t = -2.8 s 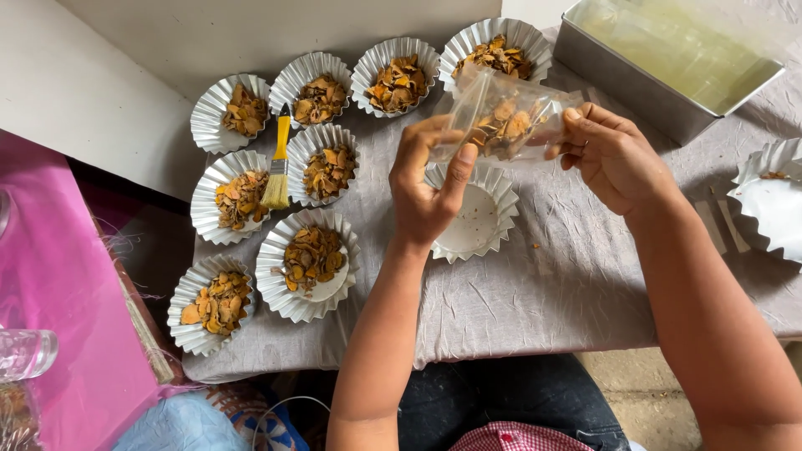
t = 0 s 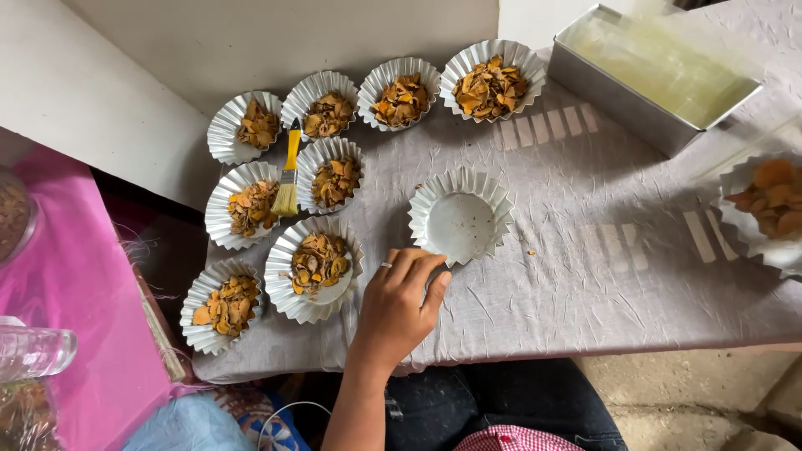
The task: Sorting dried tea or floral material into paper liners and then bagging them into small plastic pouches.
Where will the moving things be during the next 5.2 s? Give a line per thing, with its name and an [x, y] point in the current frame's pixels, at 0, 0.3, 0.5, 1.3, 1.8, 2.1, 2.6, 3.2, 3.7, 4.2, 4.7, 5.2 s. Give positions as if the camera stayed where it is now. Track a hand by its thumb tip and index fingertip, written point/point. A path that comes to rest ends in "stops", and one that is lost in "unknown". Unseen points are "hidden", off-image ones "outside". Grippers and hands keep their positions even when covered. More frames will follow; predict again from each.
fluted silver liner cup: [460, 215] [449, 213] [471, 203] [490, 184] [469, 152] stops
wide fluted silver liner cup: [313, 269] [313, 269] [313, 269] [336, 279] [421, 179] [411, 167] stops
yellow-handled brush: [289, 169] [289, 169] [289, 169] [289, 169] [289, 169] [289, 169] [291, 144] [344, 155] [364, 179] [351, 173] stops
left hand: [447, 276]/[443, 258] [441, 265]/[446, 251] [472, 255]/[492, 234] [378, 320]/[378, 297] [428, 232]/[421, 212] [389, 209]/[387, 161] [300, 165]/[287, 164] [361, 147]/[352, 147] [386, 168]/[381, 165] [364, 164]/[361, 161] [372, 162]/[369, 159] [360, 159]/[358, 156]

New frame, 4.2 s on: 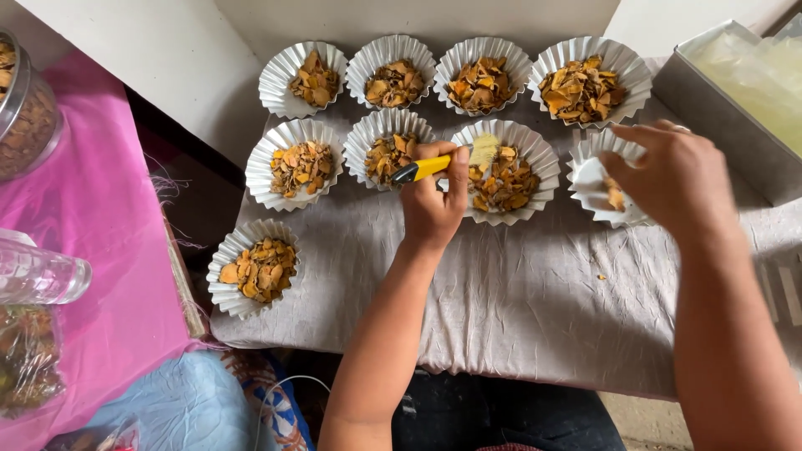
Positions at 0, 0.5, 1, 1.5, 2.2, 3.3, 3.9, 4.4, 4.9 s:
left hand: [461, 156]/[455, 151] [466, 154]/[460, 150] [455, 149]/[451, 144] [461, 148]/[456, 146] [453, 148]/[452, 144] [449, 146]/[451, 145] [453, 146]/[453, 144] [463, 151]/[465, 149] [450, 146]/[450, 145]
right hand: [597, 161]/[602, 132] [514, 174]/[510, 169] [608, 176]/[620, 166] [510, 195]/[510, 188] [612, 164]/[617, 153] [556, 147]/[553, 143] [507, 206]/[504, 189] [520, 159]/[516, 149] [571, 159]/[572, 136]

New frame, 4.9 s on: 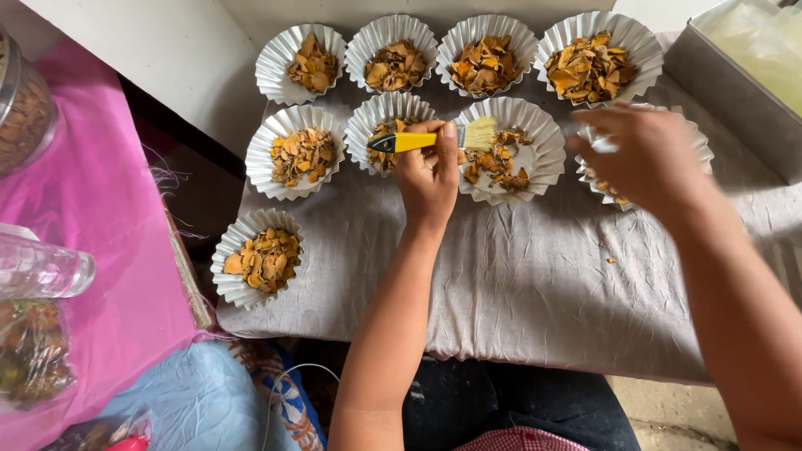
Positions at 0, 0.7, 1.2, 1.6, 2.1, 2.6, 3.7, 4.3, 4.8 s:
right hand: [573, 142]/[574, 118] [510, 130]/[506, 127] [599, 153]/[607, 140] [491, 187]/[490, 163] [524, 131]/[519, 129] [604, 143]/[605, 129] [511, 196]/[504, 174] [507, 188]/[507, 173] [497, 188]/[501, 176]

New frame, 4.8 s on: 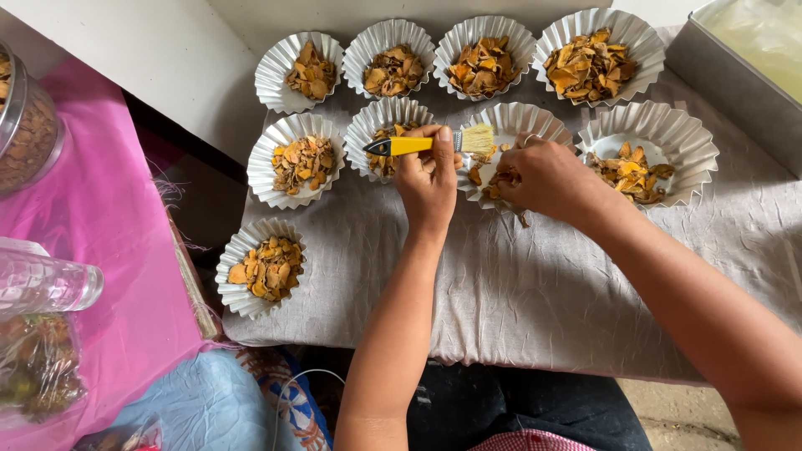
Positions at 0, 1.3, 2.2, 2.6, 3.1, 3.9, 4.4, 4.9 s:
yellow-handled brush: [427, 144] [434, 144] [429, 146] [421, 144] [424, 145] [434, 146] [443, 142] [443, 138]
left hand: [444, 133]/[443, 132] [451, 136]/[452, 133] [448, 135]/[448, 134] [438, 134]/[439, 132] [443, 134]/[442, 132] [452, 135]/[453, 134] [457, 138]/[460, 131] [453, 135]/[447, 117]
right hand: [499, 190]/[502, 178] [597, 184]/[602, 170] [531, 185]/[536, 167] [488, 190]/[484, 171] [510, 186]/[509, 174] [550, 133]/[541, 125] [574, 173]/[573, 138] [525, 164]/[527, 158]

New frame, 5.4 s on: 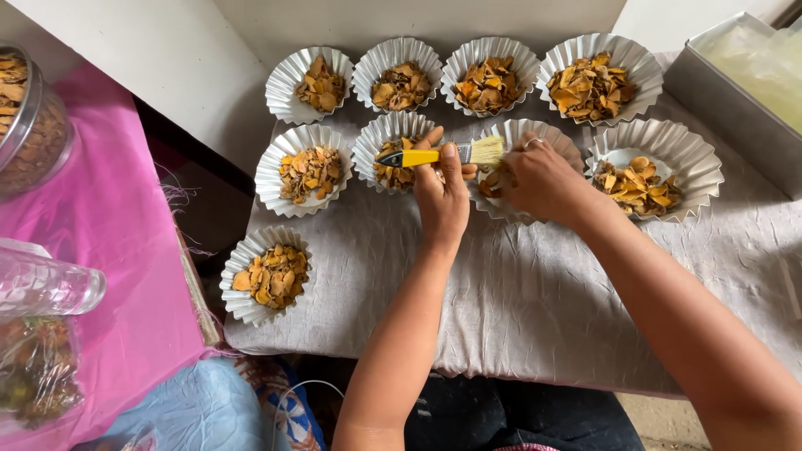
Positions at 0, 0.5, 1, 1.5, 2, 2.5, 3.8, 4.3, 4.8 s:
left hand: [450, 149]/[440, 132] [435, 148]/[429, 135] [440, 150]/[437, 136] [464, 155]/[468, 152] [458, 154]/[458, 145] [446, 148]/[425, 126] [440, 152]/[445, 146] [453, 153]/[449, 141] [441, 153]/[438, 141]
right hand: [505, 192]/[511, 174] [482, 206]/[492, 190] [519, 175]/[518, 164] [532, 156]/[529, 146] [601, 163]/[597, 143] [495, 203]/[490, 200] [593, 156]/[589, 149] [539, 205]/[530, 191] [503, 206]/[496, 191]

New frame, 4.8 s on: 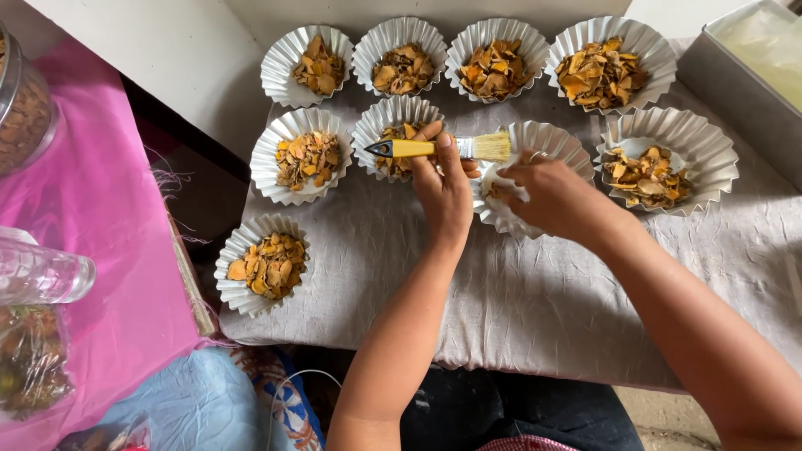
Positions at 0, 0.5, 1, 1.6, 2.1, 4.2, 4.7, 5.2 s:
fluted silver liner cup: [665, 160] [665, 160] [665, 160] [665, 160] [665, 160] [532, 167] [536, 167] [512, 168]
wide fluted silver liner cup: [533, 177] [533, 177] [533, 177] [530, 179] [575, 251] hidden hidden hidden
yellow-handled brush: [437, 148] [431, 150] [433, 149] [382, 128] [397, 134] stops
left hand: [444, 140]/[440, 128] [436, 140]/[433, 128] [439, 141]/[442, 133] [392, 124]/[387, 107] [384, 153]/[404, 117] [559, 232]/[514, 216] [556, 222]/[514, 213] [651, 257]/[651, 181]
right hand: [506, 196]/[499, 181] [487, 191]/[493, 190] [612, 130]/[608, 125] [537, 258]/[523, 227] [600, 315]/[589, 294] unknown

